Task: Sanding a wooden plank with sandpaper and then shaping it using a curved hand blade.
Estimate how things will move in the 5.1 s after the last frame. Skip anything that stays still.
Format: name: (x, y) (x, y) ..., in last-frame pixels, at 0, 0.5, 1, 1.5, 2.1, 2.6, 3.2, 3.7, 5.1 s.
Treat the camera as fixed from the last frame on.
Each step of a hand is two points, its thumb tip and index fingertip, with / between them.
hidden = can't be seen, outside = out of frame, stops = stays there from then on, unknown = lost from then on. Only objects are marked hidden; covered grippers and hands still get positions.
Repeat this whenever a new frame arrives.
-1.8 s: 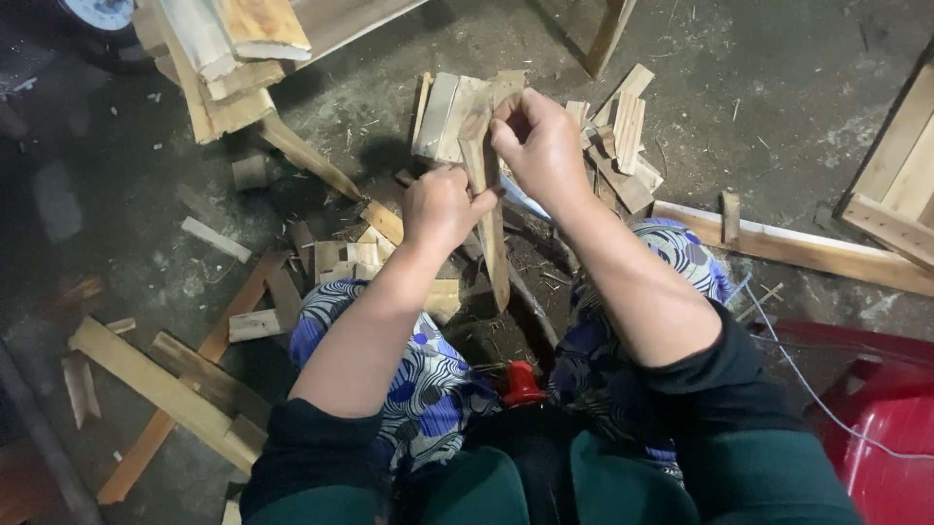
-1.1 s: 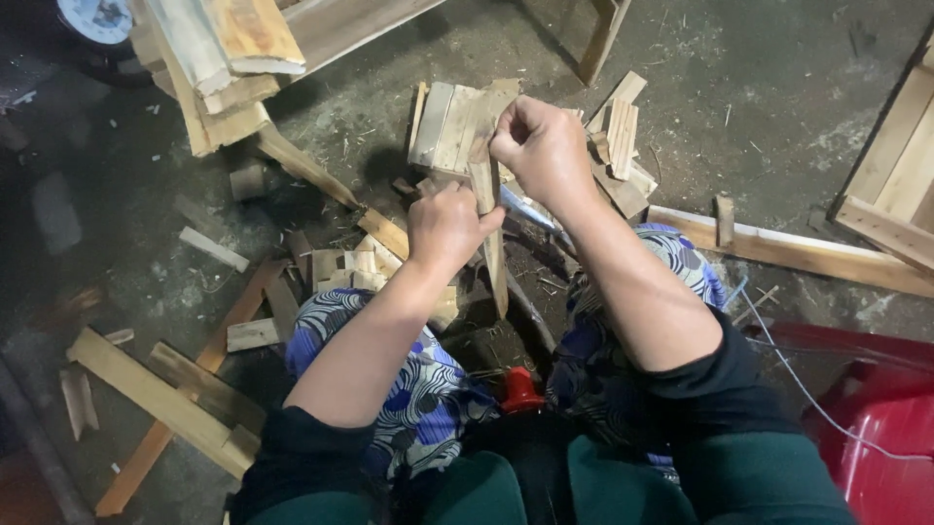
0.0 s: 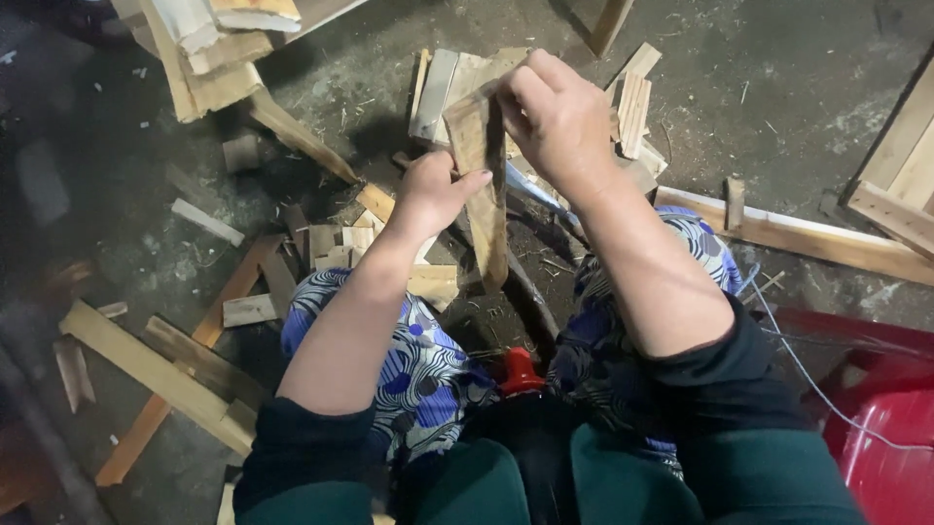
tapered wooden plank: (482, 182) (472, 162) (447, 161) (484, 102) (488, 107) (550, 72) (671, 66) (627, 80) (557, 115)
reddish-brown sandpaper: hidden hidden hidden hidden hidden hidden outside outside (422, 133)
left hand: (481, 179)/(466, 177) (469, 152)/(460, 153) (398, 112)/(405, 154) (480, 153)/(473, 153) (475, 136)/(473, 151) (528, 197)/(510, 187) (509, 4)/outside outside (390, 129)/(398, 125)
right hand: (514, 97)/(511, 90) (529, 135)/(532, 120) (498, 176)/(507, 176) (508, 111)/(501, 99) (511, 115)/(502, 101) (583, 64)/(566, 55) (698, 31)/(674, 47) (619, 99)/(610, 110) (541, 100)/(547, 91)

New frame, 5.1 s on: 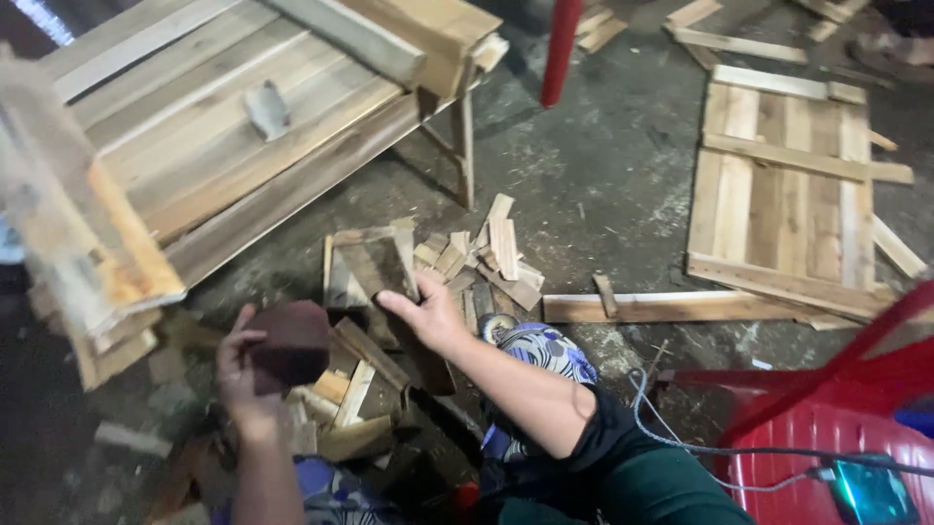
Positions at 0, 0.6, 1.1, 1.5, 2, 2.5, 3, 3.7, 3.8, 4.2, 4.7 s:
tapered wooden plank: (401, 303) (368, 338) (367, 365) (375, 362) (379, 321) (394, 323) (389, 348) (391, 310) (391, 313) (365, 321) (391, 300)
reddish-brown sandpaper: (289, 344) (307, 386) (303, 373) (317, 377) (301, 383) (331, 345) (423, 385) (368, 352) (376, 352) (327, 330) (349, 301)
left hand: (258, 348)/(265, 344) (300, 363)/(286, 356) (280, 361)/(274, 329) (350, 353)/(329, 327) (351, 367)/(324, 312) (369, 343)/(349, 300) (429, 377)/(426, 377) (401, 359)/(379, 337) (403, 361)/(389, 345) (380, 338)/(357, 308) (372, 301)/(363, 264)
right hand: (381, 300)/(388, 284) (347, 323)/(353, 306) (335, 345)/(341, 326) (347, 332)/(354, 317) (381, 295)/(382, 294) (393, 293)/(390, 287) (400, 290)/(384, 285) (407, 289)/(398, 280) (407, 284)/(400, 279) (380, 304)/(350, 259) (419, 260)/(383, 248)

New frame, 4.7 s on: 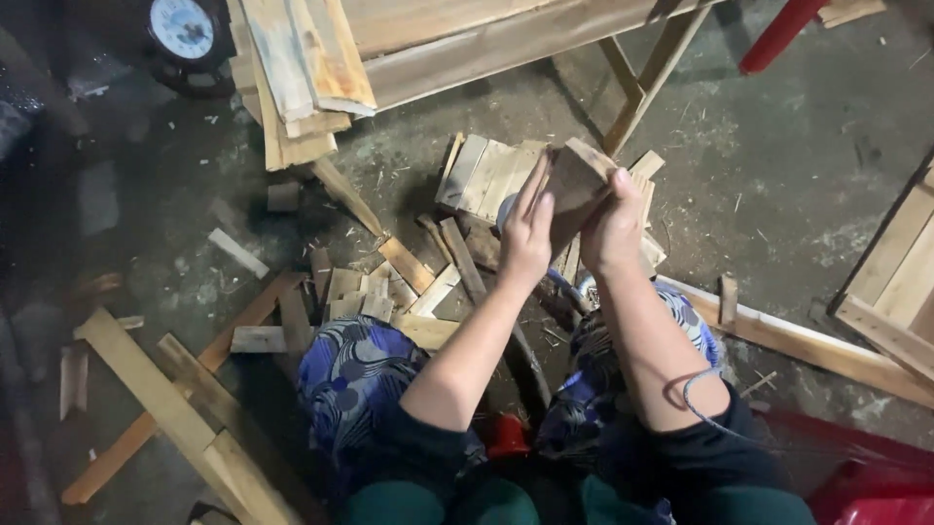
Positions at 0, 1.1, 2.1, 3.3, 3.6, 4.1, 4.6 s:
tapered wooden plank: (569, 197) (575, 218) (563, 223) (581, 201) (573, 205) (569, 207) (557, 223)
reddish-brown sandpaper: (543, 178) hidden hidden (538, 223) (528, 233) (522, 236) (503, 264)
left hand: (545, 193)/(546, 155) (534, 238)/(540, 225) (518, 269)/(513, 270) (546, 245)/(539, 211) (533, 255)/(524, 237) (531, 259)/(516, 246) (515, 285)/(500, 276)
right hand: (623, 165)/(582, 143) (658, 162)/(630, 162) (636, 155)/(598, 157) (614, 154)/(612, 150) (614, 153)/(611, 148) (607, 154)/(607, 148) (569, 175)/(600, 163)

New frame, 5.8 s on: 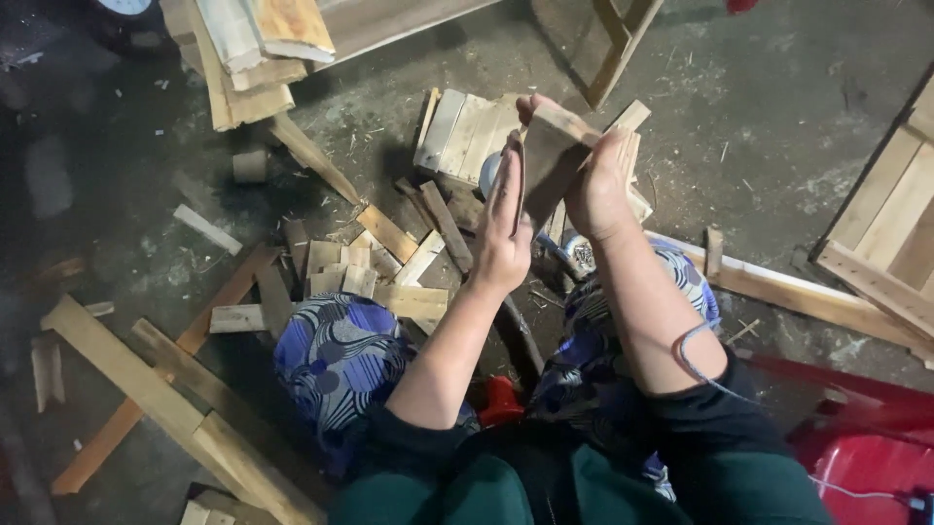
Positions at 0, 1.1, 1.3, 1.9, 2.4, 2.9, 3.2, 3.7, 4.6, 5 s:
tapered wooden plank: (549, 168) (555, 179) (551, 178) (546, 193) (554, 191) (573, 172) (567, 179) (566, 175) (567, 166) (536, 195)
reddish-brown sandpaper: (518, 178) (485, 255) (486, 248) (478, 261) (501, 230) (528, 202) (535, 209) (534, 217) (514, 210) (505, 138)
left hand: (526, 216)/(516, 156) (491, 268)/(482, 237) (496, 264)/(489, 237) (488, 261)/(476, 245) (496, 255)/(498, 219) (536, 245)/(532, 195) (552, 249)/(542, 200) (547, 258)/(534, 231) (514, 240)/(509, 197) (484, 164)/(483, 155)
right hand: (628, 131)/(535, 101) (643, 108)/(570, 84) (638, 110)/(558, 97) (561, 148)/(555, 108) (610, 131)/(566, 110) (658, 122)/(622, 88) (641, 122)/(607, 90) (634, 119)/(600, 90) (625, 119)/(604, 85) (583, 140)/(569, 91)

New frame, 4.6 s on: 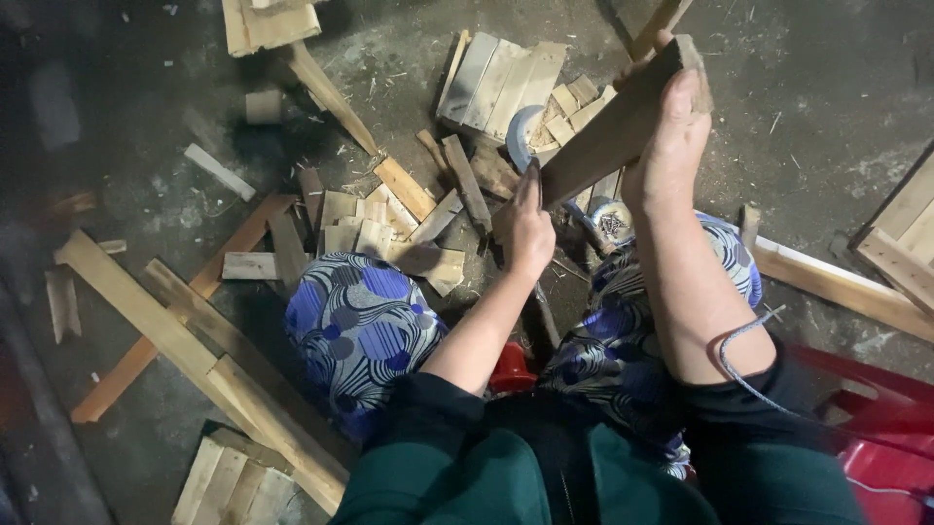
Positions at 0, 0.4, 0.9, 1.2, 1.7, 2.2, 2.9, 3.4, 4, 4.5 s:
tapered wooden plank: (606, 131) (568, 162) (528, 171) (536, 161) (482, 163) (445, 156) (414, 165) (418, 167) (399, 158) (403, 151)
reddish-brown sandpaper: (536, 178) (537, 96) (504, 108) (520, 92) (515, 163) (492, 133) (477, 205) (477, 201) (487, 169) (473, 165)
left hand: (533, 210)/(532, 163) (511, 125)/(511, 113) (510, 126)/(510, 71) (526, 134)/(499, 78) (508, 162)/(483, 52) (450, 136)/(417, 47) (379, 126)/(363, 48) (387, 120)/(370, 49) (351, 96)/(302, 61) (374, 85)/(316, 68)
right hand: (683, 78)/(659, 37) (631, 101)/(619, 42) (536, 163)/(547, 81) (529, 147)/(576, 61) (516, 193)/(494, 130) (493, 163)/(489, 120) (490, 214)/(468, 194) (490, 207)/(475, 186) (505, 192)/(495, 155) (465, 200)/(468, 186)

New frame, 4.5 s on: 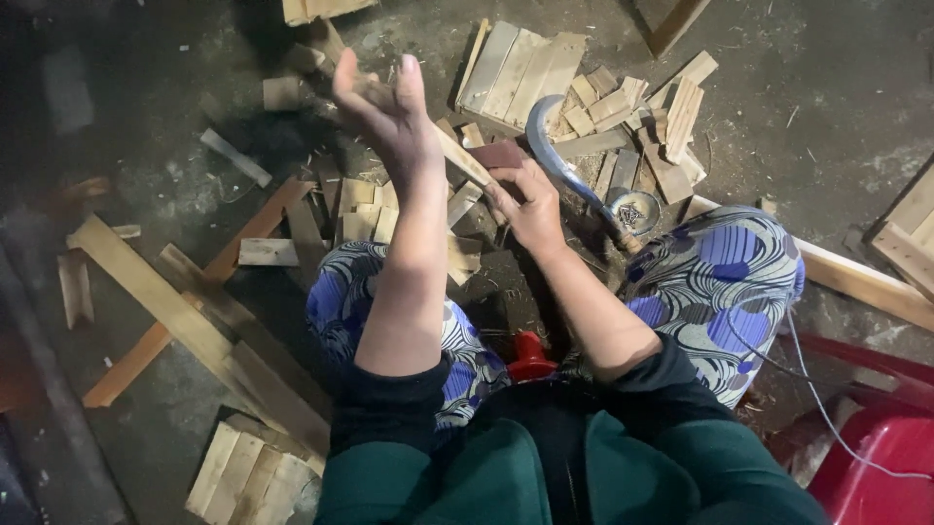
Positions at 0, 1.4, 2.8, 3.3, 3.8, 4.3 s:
tapered wooden plank: (435, 139) (459, 135) (464, 135) stops
reddish-brown sandpaper: (498, 156) (516, 145) (512, 151) (518, 149) (513, 150) (527, 144)
left hand: (410, 71)/(352, 54) (454, 78)/(391, 56) (457, 74)/(394, 59) (477, 79)/(414, 63) (465, 78)/(408, 64) (467, 79)/(410, 65)
right hand: (489, 191)/(492, 177) (518, 179)/(516, 165) (518, 185)/(518, 173) (519, 181)/(523, 176) (517, 179)/(519, 175) (529, 174)/(531, 168)

